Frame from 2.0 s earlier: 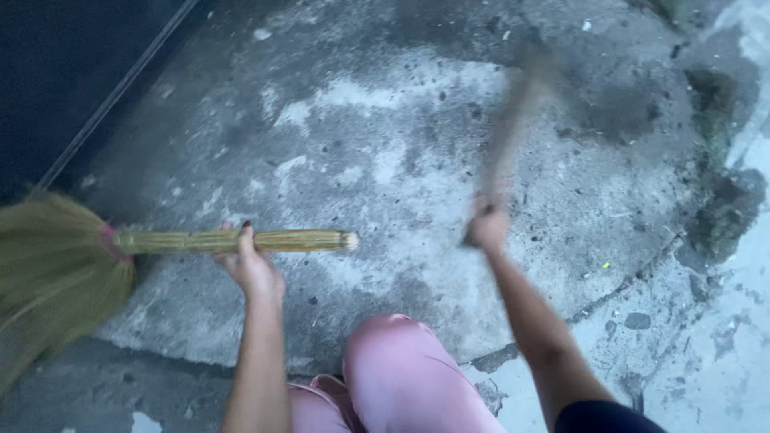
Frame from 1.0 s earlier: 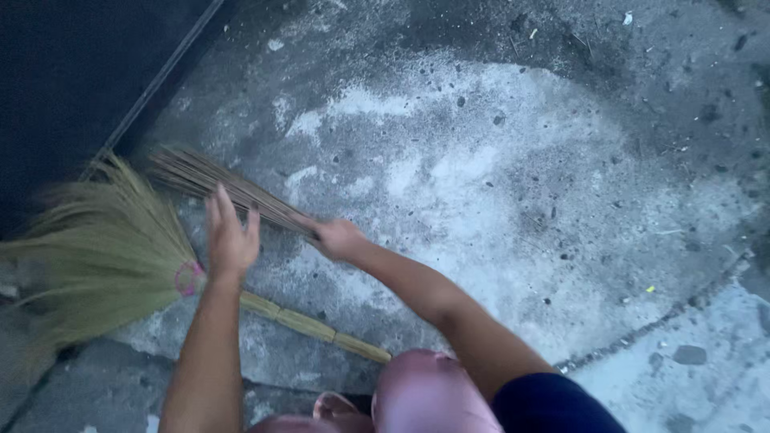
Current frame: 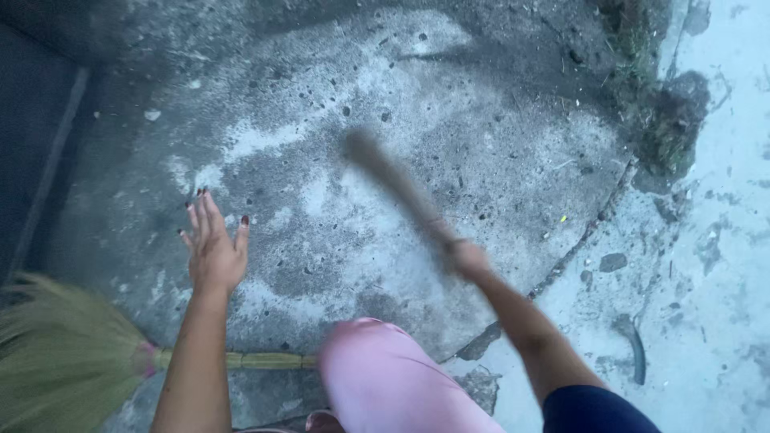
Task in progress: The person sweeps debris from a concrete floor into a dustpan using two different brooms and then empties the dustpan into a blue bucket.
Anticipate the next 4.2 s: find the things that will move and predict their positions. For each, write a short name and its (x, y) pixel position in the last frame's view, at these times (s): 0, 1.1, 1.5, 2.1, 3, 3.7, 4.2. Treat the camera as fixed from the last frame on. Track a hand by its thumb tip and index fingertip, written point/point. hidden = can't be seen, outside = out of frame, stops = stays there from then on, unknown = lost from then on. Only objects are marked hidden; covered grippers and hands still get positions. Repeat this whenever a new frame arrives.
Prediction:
short brown stick broom: (403, 195) (248, 69) (248, 55) (265, 121) (211, 33) (330, 84) (508, 88)
left hand: (244, 224)/(203, 193) (155, 119)/(94, 90) (198, 108)/(149, 75) (269, 94)/(230, 52) (277, 93)/(243, 57) (342, 104)/(316, 61) (356, 126)/(335, 85)
right hand: (448, 245)/(452, 252) (273, 134)/(280, 122) (292, 119)/(299, 116) (303, 177)/(299, 154) (270, 87)/(272, 85) (372, 153)/(364, 136) (482, 151)/(493, 146)

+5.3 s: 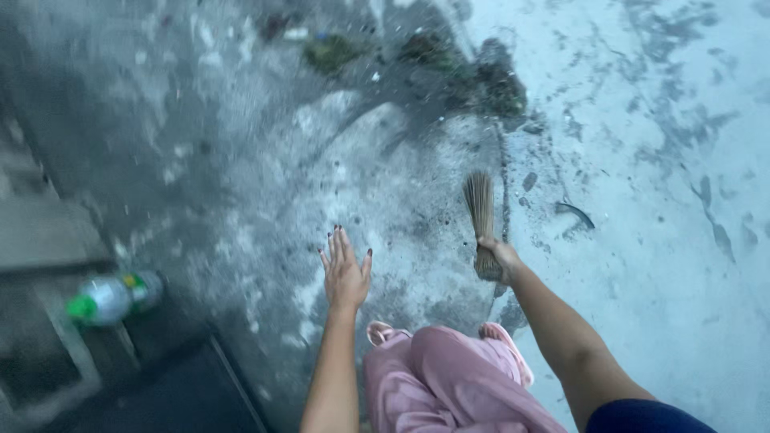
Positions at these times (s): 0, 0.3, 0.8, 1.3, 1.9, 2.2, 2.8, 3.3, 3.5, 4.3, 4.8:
short brown stick broom: (482, 223) (508, 250) (484, 247) (461, 283) (459, 195) (467, 245) (439, 207) (387, 165) (415, 164) (492, 211) (472, 163)
left hand: (368, 257)/(337, 231) (384, 217)/(360, 183) (404, 153)/(399, 116) (409, 161)/(418, 133) (437, 162)/(442, 139) (441, 163)/(447, 140) (435, 149)/(442, 127) (436, 153)/(444, 131) (440, 153)/(448, 130) (460, 158)/(464, 136) (435, 130)/(436, 107)
right hand: (479, 240)/(478, 242) (497, 264)/(493, 274) (472, 246)/(465, 250) (442, 275)/(441, 277) (426, 187)/(444, 205) (433, 231)/(447, 243) (388, 213)/(410, 223) (363, 172)/(384, 172) (383, 186)/(408, 176) (457, 223)/(479, 232) (433, 173)/(457, 175)

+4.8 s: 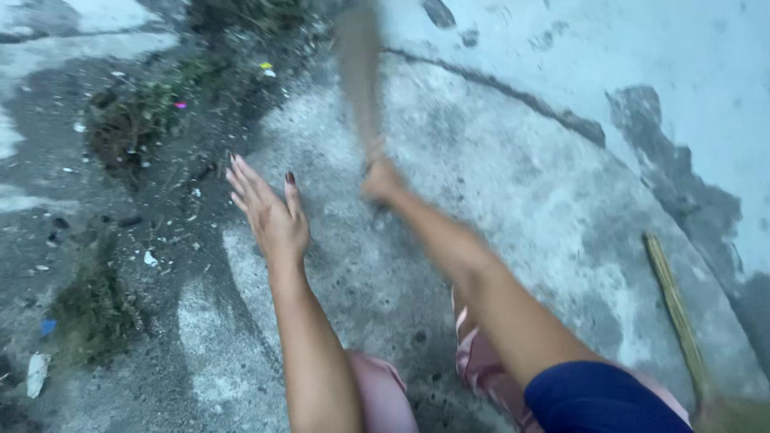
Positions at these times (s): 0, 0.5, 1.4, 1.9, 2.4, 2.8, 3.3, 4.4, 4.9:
short brown stick broom: (363, 102) (376, 38) (281, 90) (302, 162) (168, 304) (460, 101) (343, 115) (352, 113) (417, 49)
pile of grass clippings and debris: (132, 132) (132, 132) (75, 264) (75, 271) (57, 283) stops
left hand: (289, 177)/(236, 158) (259, 186)/(199, 172) (207, 208)/(143, 206) (224, 189)/(163, 181) (247, 181)/(187, 172) (262, 172)/(202, 160) (274, 161)/(211, 149) (272, 166)/(215, 153) (413, 151)/(378, 119)
right hand: (361, 180)/(376, 138) (405, 116)/(414, 59) (305, 175)/(312, 121) (338, 257)/(341, 206) (279, 327)/(248, 293) (443, 185)/(471, 148) (378, 206)/(384, 147) (377, 210)/(379, 169) (427, 158)/(454, 115)

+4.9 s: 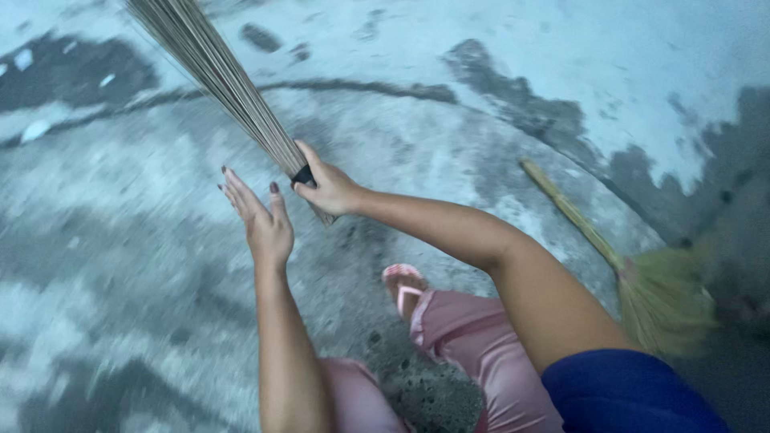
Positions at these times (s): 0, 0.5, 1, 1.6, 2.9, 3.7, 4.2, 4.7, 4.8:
soft yellow grass broom with pink band: (622, 268) (639, 245) (635, 257) (406, 164) outside (599, 323) outside outside outside
short brown stick broom: (235, 96) (314, 146) (232, 174) (80, 432) outside outside outside outside outside
left hand: (275, 189)/(228, 174) (369, 187)/(349, 168) (312, 198)/(301, 186) outside outside outside outside outside outside
right hand: (296, 188)/(302, 138) (512, 163)/(525, 160) (542, 212)/(544, 222) (368, 359)/(370, 322) outside outside outside outside outside

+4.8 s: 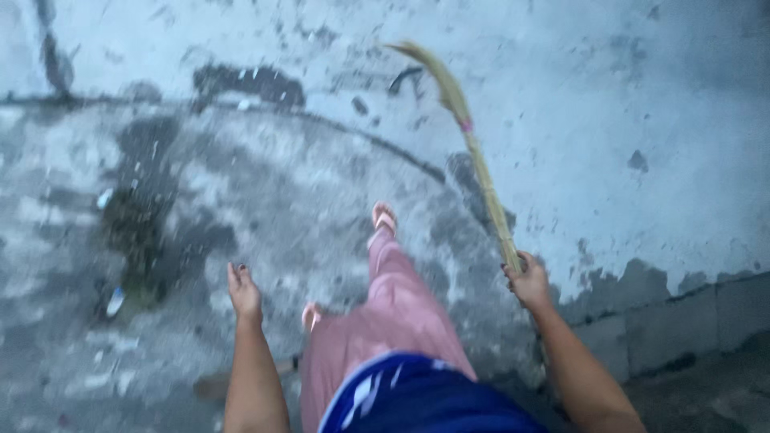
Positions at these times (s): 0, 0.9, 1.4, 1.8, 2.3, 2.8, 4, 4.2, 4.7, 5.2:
soft yellow grass broom with pink band: (467, 126) (349, 101) (268, 123) outside (203, 101) (208, 68) (283, 37) (256, 97) (254, 109) (194, 137)
left hand: (243, 266)/(229, 261) (296, 208)/(271, 204) (275, 172)/(248, 167) (234, 146)/(209, 141) (193, 163)/(165, 163) (180, 150)/(152, 149) (181, 167)/(153, 169) (187, 175)/(158, 178) (204, 183)/(177, 189) (221, 196)/(196, 203)
right hand: (506, 265)/(515, 252) (368, 171)/(370, 164) (412, 179)/(397, 163) (461, 93)/(470, 77) (285, 148)/(287, 149) (354, 100)/(348, 95) (369, 105)/(361, 89) (329, 144)/(330, 143) (384, 148)/(364, 134) (312, 153)/(289, 141)

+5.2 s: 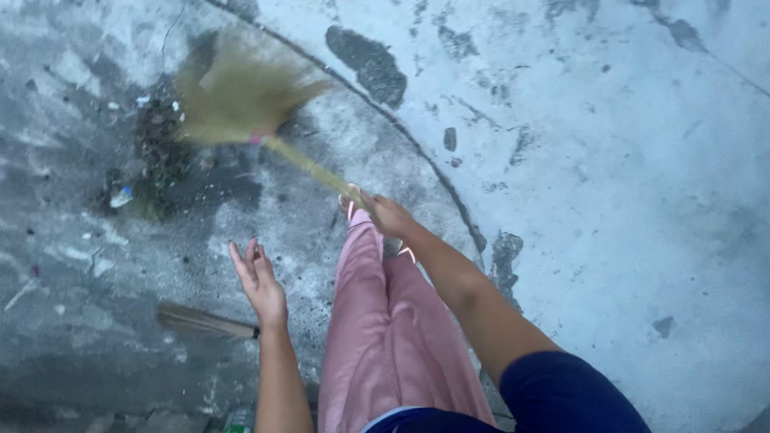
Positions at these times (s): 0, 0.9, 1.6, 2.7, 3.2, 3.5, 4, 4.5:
soft yellow grass broom with pink band: (262, 140) (494, 185) (532, 171) (304, 103) outside outside (190, 70) outside
left hand: (257, 256)/(229, 244) (344, 204)/(324, 182) (326, 192)/(306, 165) (307, 193)/(281, 168) (261, 125)/(229, 105) (231, 129)/(197, 121) (232, 145)/(208, 150) (163, 61)/(133, 64)
right hand: (373, 215)/(358, 191) (470, 241)/(470, 237) (521, 332)/(530, 315) (366, 195)/(364, 182) (547, 184)/(549, 151) (562, 32)/(575, 25) (308, 112)/(301, 102) outside

